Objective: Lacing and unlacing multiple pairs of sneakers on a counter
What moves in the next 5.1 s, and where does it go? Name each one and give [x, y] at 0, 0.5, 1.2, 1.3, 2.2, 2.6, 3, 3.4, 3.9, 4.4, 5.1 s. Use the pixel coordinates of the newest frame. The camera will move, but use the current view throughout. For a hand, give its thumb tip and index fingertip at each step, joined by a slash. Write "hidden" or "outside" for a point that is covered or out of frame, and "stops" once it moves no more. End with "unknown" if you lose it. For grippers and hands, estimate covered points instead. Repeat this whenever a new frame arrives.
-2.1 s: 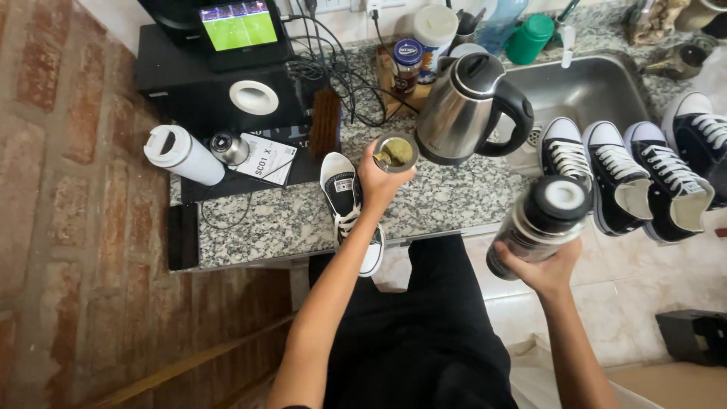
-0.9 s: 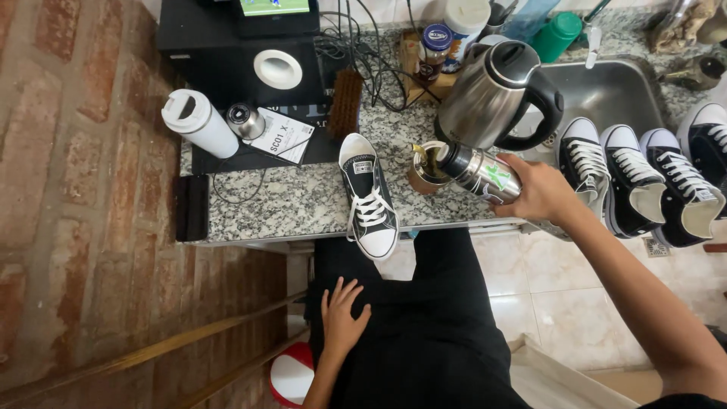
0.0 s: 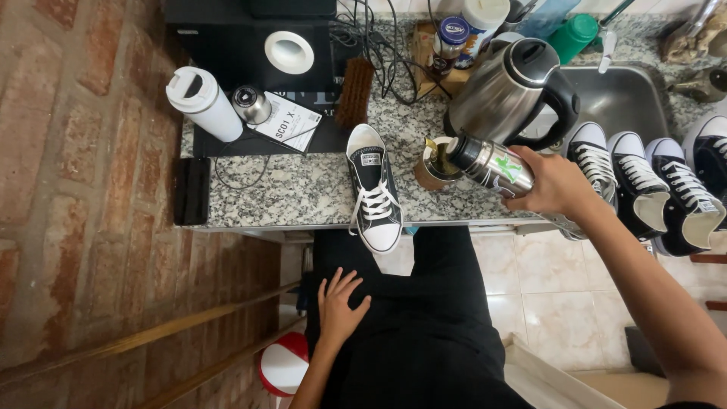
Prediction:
mate cup with metal straw: [436, 166] [436, 166] [436, 166] [436, 166] [436, 166] [436, 166] [436, 166] [442, 165] [453, 166] stops
steel thermos with stickers: [515, 177] [514, 176] [514, 175] [515, 174] [513, 177] [511, 176] [501, 184] [530, 165] [553, 162] [559, 162] [568, 158]
left hand: [369, 297]/[363, 281] [369, 297]/[363, 281] [368, 297]/[363, 282] [369, 297]/[364, 282] [369, 297]/[363, 282] [368, 297]/[363, 282] [414, 269]/[402, 248] [452, 194]/[430, 148] [478, 180]/[429, 153] [476, 183]/[435, 148] [476, 187]/[430, 148]
right hand: [507, 204]/[510, 149] [507, 203]/[510, 150] [509, 203]/[511, 148] [509, 203]/[512, 149] [510, 204]/[511, 152] [507, 205]/[509, 153] [489, 206]/[505, 153] [502, 180]/[552, 144] [518, 166]/[583, 151] [527, 170]/[611, 156] [561, 153]/[636, 131]

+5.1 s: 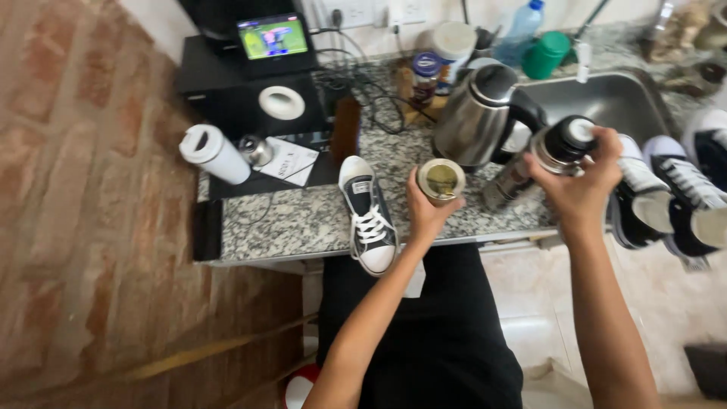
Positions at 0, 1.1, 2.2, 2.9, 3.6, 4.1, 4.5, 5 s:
black low-top sneaker with white toe cap: [368, 216] [368, 216] [363, 214] [338, 231] stops
white shoelace: [370, 226] [367, 227] [370, 223] [343, 231] stops
left hand: [462, 200]/[415, 168] [354, 228]/[350, 228] [360, 216]/[355, 215] [329, 245]/[325, 236] [339, 224]/[335, 225] [338, 212]/[335, 220] [341, 206]/[337, 216] [342, 205]/[340, 213]
right hand: [528, 159]/[592, 131] [387, 226]/[389, 223] [418, 221]/[412, 211] [377, 194]/[375, 196] [369, 207]/[382, 173] [346, 210]/[338, 203] [359, 200]/[356, 193] [359, 208]/[355, 201]

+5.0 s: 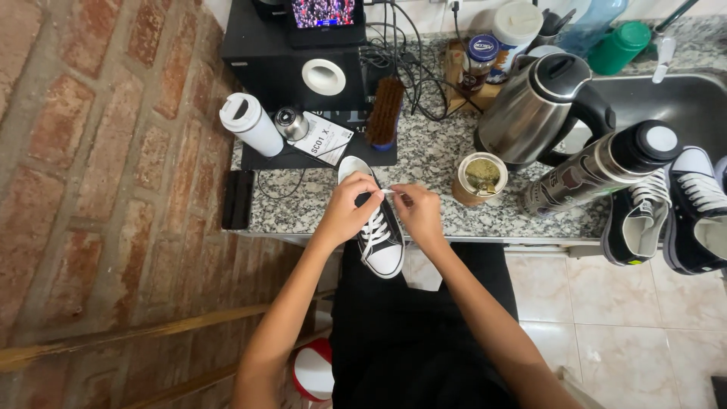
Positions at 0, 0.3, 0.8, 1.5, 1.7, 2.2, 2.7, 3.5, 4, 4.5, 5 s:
white shoelace: [377, 216] [376, 217] [376, 220] [374, 219] [361, 201] [384, 220] [370, 222] [356, 219] [368, 223] stops
left hand: [381, 192]/[378, 200] [382, 190]/[380, 199] [389, 192]/[387, 196] [357, 190]/[357, 193] [318, 150]/[318, 152] [407, 205]/[405, 186] [369, 243]/[365, 242] [298, 215]/[275, 194] [355, 218]/[356, 202] [327, 215]/[328, 209] [333, 217]/[337, 210]
right hand: [395, 195]/[392, 188] [387, 194]/[388, 187] [383, 189]/[385, 188] [369, 210]/[379, 194] [373, 221]/[384, 200] [392, 185]/[391, 168] [376, 213]/[371, 203] [364, 214]/[364, 213] [354, 216]/[354, 216] [366, 212]/[359, 204] [344, 216]/[344, 226]

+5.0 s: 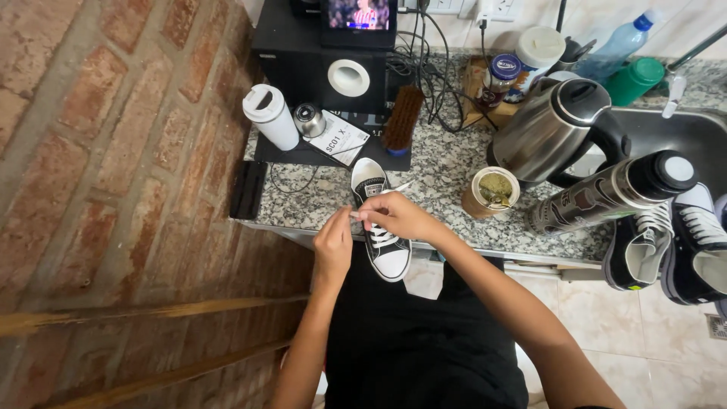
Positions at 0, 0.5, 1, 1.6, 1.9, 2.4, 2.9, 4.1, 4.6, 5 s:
white shoelace: [378, 227] [372, 227] [367, 234] [368, 234] [371, 233] [369, 232] [377, 221] [384, 214] [389, 226] [390, 214]
left hand: [347, 216]/[352, 209] [349, 221]/[351, 212] [357, 214]/[352, 209] [365, 214]/[361, 209] [367, 213]/[361, 208] [363, 210]/[358, 204] [360, 212]/[358, 198] [395, 183]/[396, 191] [411, 194]/[399, 207] [391, 173]/[400, 164]
right hand: [360, 215]/[359, 225] [358, 230]/[345, 225] [362, 206]/[362, 203] [366, 213]/[368, 212] [371, 213]/[369, 207] [368, 210]/[370, 209] [378, 165]/[380, 165] [389, 237]/[388, 233] [409, 192]/[410, 186] [411, 183]/[419, 178]

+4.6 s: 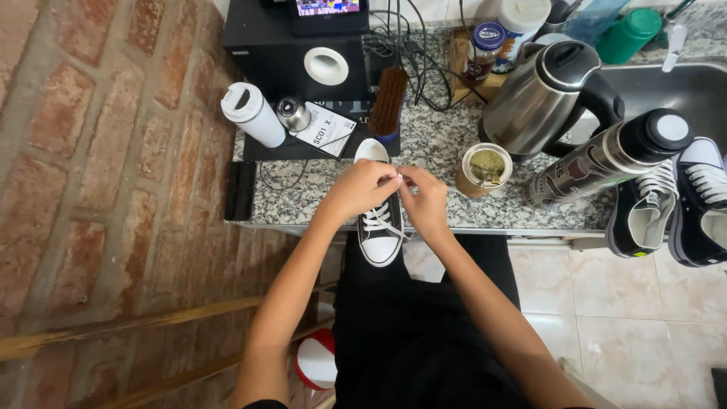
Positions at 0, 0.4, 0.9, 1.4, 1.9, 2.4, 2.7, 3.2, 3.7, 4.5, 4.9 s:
black low-top sneaker with white toe cap: [377, 207] [378, 206] [378, 205] [378, 204] [378, 204] [377, 204] [376, 203] [375, 203] [376, 203] [379, 217] [371, 228]
white shoelace: [378, 214] [380, 201] [380, 200] [379, 201] [377, 201] [371, 194] [370, 193] [376, 201] [377, 203] [374, 212] [371, 229]
left hand: [397, 178]/[386, 194] [377, 159]/[387, 149] [378, 169]/[383, 153] [386, 179]/[387, 173] [370, 158]/[368, 158] [340, 154]/[336, 158] [327, 148]/[326, 150] [383, 167]/[384, 155] [376, 173]/[378, 170] [360, 177]/[356, 187] [344, 214]/[347, 216]
right hand: [397, 176]/[396, 170] [398, 167]/[406, 161] [390, 173]/[398, 171] [386, 173]/[394, 170] [395, 152]/[387, 149] [368, 161]/[362, 159] [375, 166]/[372, 168] [377, 147]/[380, 152] [383, 153]/[382, 158] [386, 209]/[382, 202] [376, 232]/[373, 220]

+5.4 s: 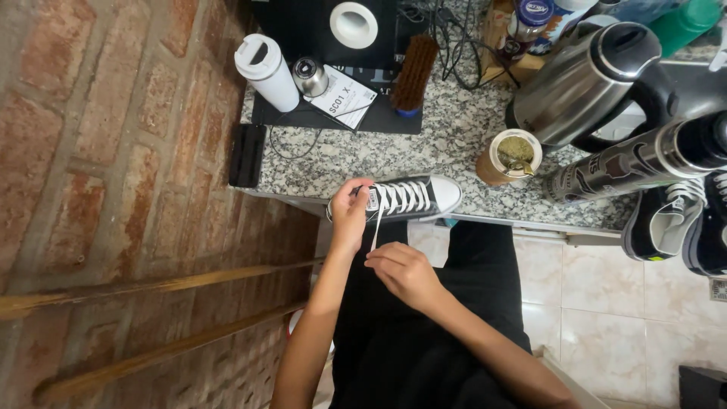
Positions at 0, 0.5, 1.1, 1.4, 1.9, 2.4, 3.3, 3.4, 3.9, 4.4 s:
black low-top sneaker with white toe cap: [396, 199] [403, 184] [403, 183] [405, 183] [400, 186] stops
white shoelace: [393, 202] [404, 182] [403, 190] [401, 188] [401, 187] [401, 187] [402, 190] [403, 191] [406, 191] [408, 188]
left hand: [365, 190]/[370, 183] [386, 196]/[372, 172] [377, 215]/[379, 193] [380, 202]/[372, 195] [387, 217]/[386, 217] [390, 230]/[385, 216] [386, 236]/[388, 230] [388, 237]/[387, 230] [385, 242]/[388, 236] [377, 219]/[377, 205]
right hand: [370, 263]/[364, 266] [388, 249]/[385, 245] [386, 226]/[386, 219] [381, 233]/[384, 229] [383, 244]/[388, 243] [386, 216]/[390, 210] [389, 225]/[389, 213] [384, 243]/[383, 227] [386, 241]/[386, 230] [398, 214]/[401, 213]

